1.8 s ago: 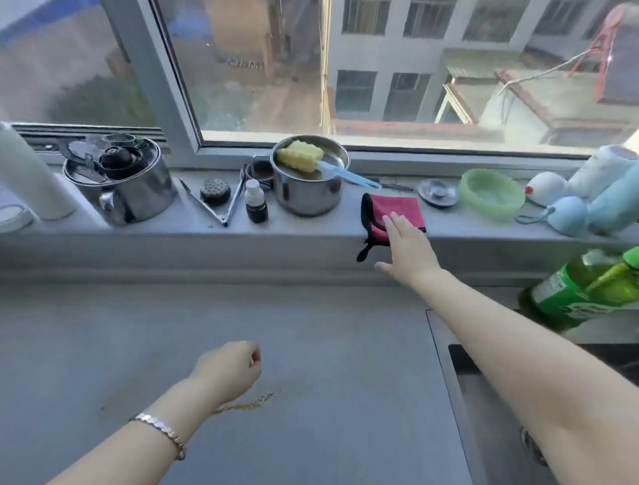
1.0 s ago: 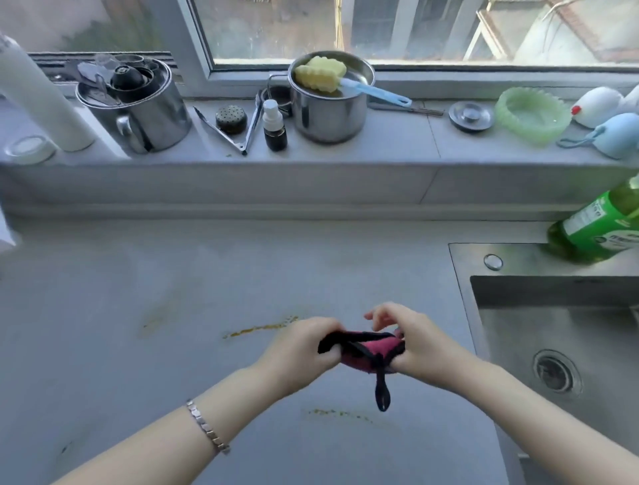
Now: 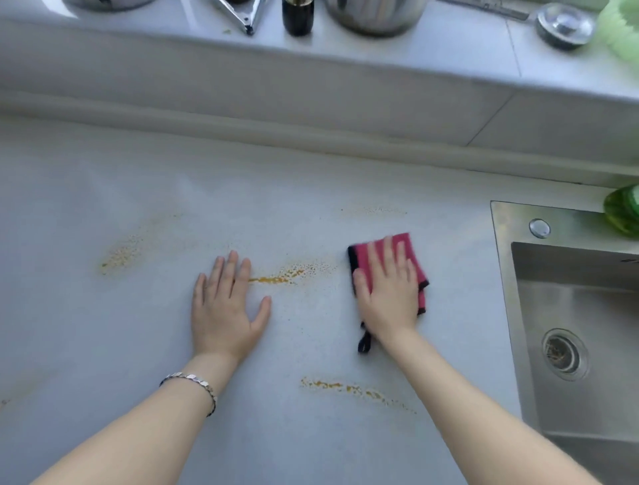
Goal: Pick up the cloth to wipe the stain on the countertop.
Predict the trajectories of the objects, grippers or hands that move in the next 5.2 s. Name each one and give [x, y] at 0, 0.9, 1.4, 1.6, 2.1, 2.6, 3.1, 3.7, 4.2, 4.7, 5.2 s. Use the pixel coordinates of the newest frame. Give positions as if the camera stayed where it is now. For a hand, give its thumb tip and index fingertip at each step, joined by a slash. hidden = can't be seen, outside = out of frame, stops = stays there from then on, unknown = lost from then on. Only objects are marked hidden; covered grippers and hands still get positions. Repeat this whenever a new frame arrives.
pink and grey cloth with black trim: [387, 278] [358, 197] [341, 199] [365, 215] [439, 281] [436, 306] [442, 350] [391, 368] [403, 378] [383, 326] [363, 285]
left hand: [265, 295]/[245, 266] [264, 295]/[243, 264] [264, 295]/[245, 263] [263, 295]/[244, 264] [275, 288]/[246, 261] [288, 284]/[261, 264] [292, 287]/[263, 259] [186, 346]/[170, 314] [185, 344]/[171, 313] stops
right hand: [359, 269]/[371, 243] [340, 188]/[348, 172] [325, 199]/[314, 183] [355, 218]/[339, 208] [430, 287]/[408, 269] [426, 326]/[404, 302] [429, 365]/[409, 334] [377, 372]/[367, 343] [386, 382]/[376, 349] [365, 324]/[365, 295] [345, 290]/[337, 264]

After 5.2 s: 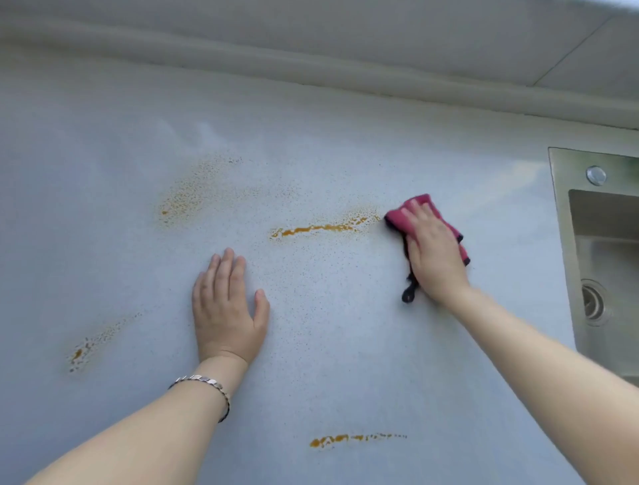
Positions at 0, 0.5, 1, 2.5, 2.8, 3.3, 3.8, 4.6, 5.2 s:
pink and grey cloth with black trim: [425, 232] [400, 216] [345, 231] [382, 391] [444, 407] [341, 379] [334, 403] [380, 362] [342, 351]
left hand: [254, 288]/[234, 260] [255, 287]/[236, 258] [255, 287]/[237, 257] [337, 408]/[365, 351] [351, 455]/[358, 435] [341, 360]/[369, 350] [323, 370]/[360, 345] [357, 381]/[347, 321] [288, 325]/[297, 321]
right hand: [408, 237]/[396, 213] [385, 219]/[364, 212] [343, 241]/[318, 225] [446, 402]/[452, 408] [450, 326]/[482, 335] [366, 350]/[334, 351] [371, 379]/[349, 327] [382, 365]/[376, 334] [369, 370]/[371, 366]

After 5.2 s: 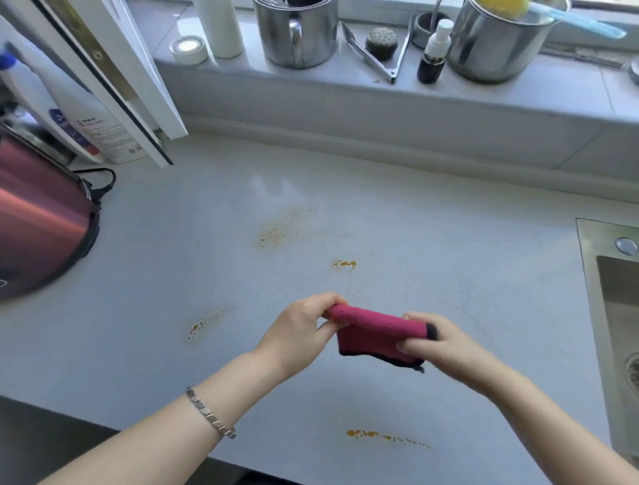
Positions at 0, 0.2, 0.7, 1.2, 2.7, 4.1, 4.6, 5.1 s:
pink and grey cloth with black trim: [379, 336] [403, 288] [353, 281] [359, 276] [337, 234] [265, 254] [309, 271] [311, 292]
left hand: [345, 315]/[351, 313] [263, 276]/[270, 256] [219, 245]/[219, 231] [221, 246]/[219, 230] [221, 247]/[219, 231] [219, 248]/[220, 230] [220, 248]/[220, 231] [187, 258]/[195, 240]
right hand: [397, 350]/[399, 346] [405, 282]/[406, 284] [326, 273]/[345, 253] [332, 268]/[364, 247] [330, 237]/[322, 232] [261, 270]/[249, 259] [306, 287]/[290, 270] [309, 311]/[291, 288]

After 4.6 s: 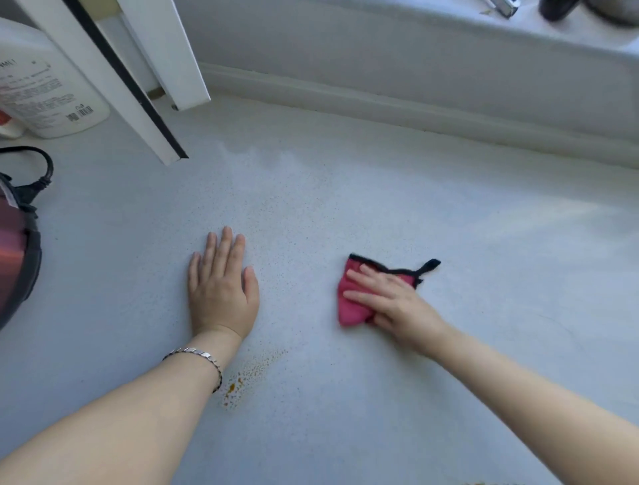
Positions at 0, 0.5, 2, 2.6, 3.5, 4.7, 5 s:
pink and grey cloth with black trim: [373, 290] [385, 321] [221, 451] [321, 388] [390, 406] [603, 431] outside
left hand: [247, 268]/[237, 239] [206, 293]/[206, 259] [143, 371]/[140, 335] [146, 370]/[141, 335] [317, 379]/[312, 356] [610, 468]/[570, 432] [518, 386]/[514, 372]
right hand: [373, 312]/[346, 289] [384, 346]/[355, 316] [213, 477]/[186, 467] [322, 406]/[291, 390] [409, 424]/[382, 381] outside outside

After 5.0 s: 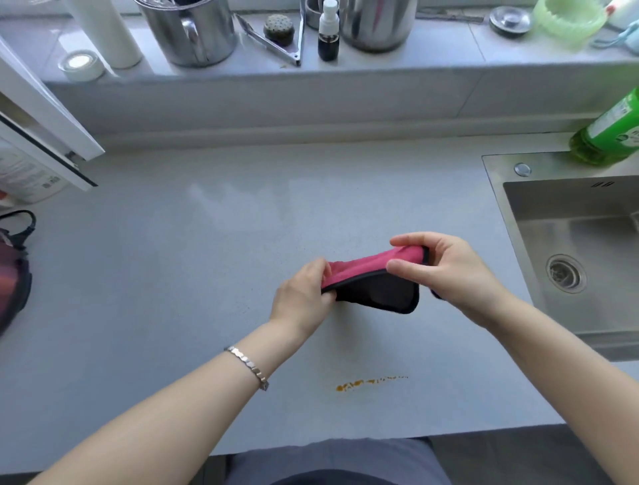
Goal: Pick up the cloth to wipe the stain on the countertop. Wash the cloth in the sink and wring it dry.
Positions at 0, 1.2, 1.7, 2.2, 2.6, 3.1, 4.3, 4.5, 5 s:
pink and grey cloth with black trim: [377, 279] [364, 295] [361, 358] [333, 363] [485, 313] [510, 311] [511, 335] [544, 313] outside
left hand: [330, 285]/[328, 277] [269, 337]/[262, 309] [241, 359]/[226, 330] [241, 357]/[226, 329] [306, 334]/[301, 303] [365, 334]/[356, 299] [379, 318]/[382, 311] [508, 297]/[498, 239] outside
right hand: [386, 263]/[385, 242] [331, 292]/[356, 269] [357, 385]/[344, 355] [337, 395]/[314, 367] [467, 318]/[475, 287] [500, 329]/[495, 291] [522, 341]/[516, 301] [541, 318]/[559, 260] outside

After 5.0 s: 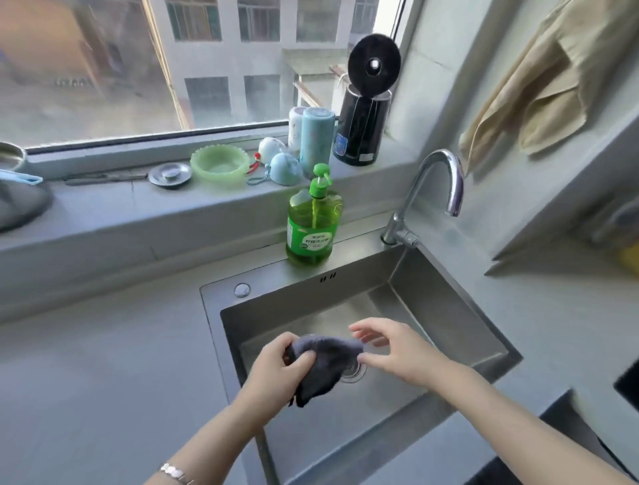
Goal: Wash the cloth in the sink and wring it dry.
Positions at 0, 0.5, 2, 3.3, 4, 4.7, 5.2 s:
pink and grey cloth with black trim: [321, 364] [384, 302] [433, 267] [441, 279] [436, 306] [433, 285] [444, 275]
chrome faucet handle: [409, 240] [409, 240] [421, 237] [440, 231] stops
left hand: [309, 352]/[306, 359] [383, 280]/[380, 285] [429, 254]/[427, 256] [418, 292]/[420, 292] [424, 314]/[413, 290] [401, 266]/[420, 278] [429, 256]/[448, 268]
right hand: [357, 359]/[345, 332] [436, 284]/[427, 278] [438, 261]/[419, 240] [452, 244]/[449, 260] [462, 299]/[439, 279] [439, 264]/[433, 276] [422, 256]/[439, 265]

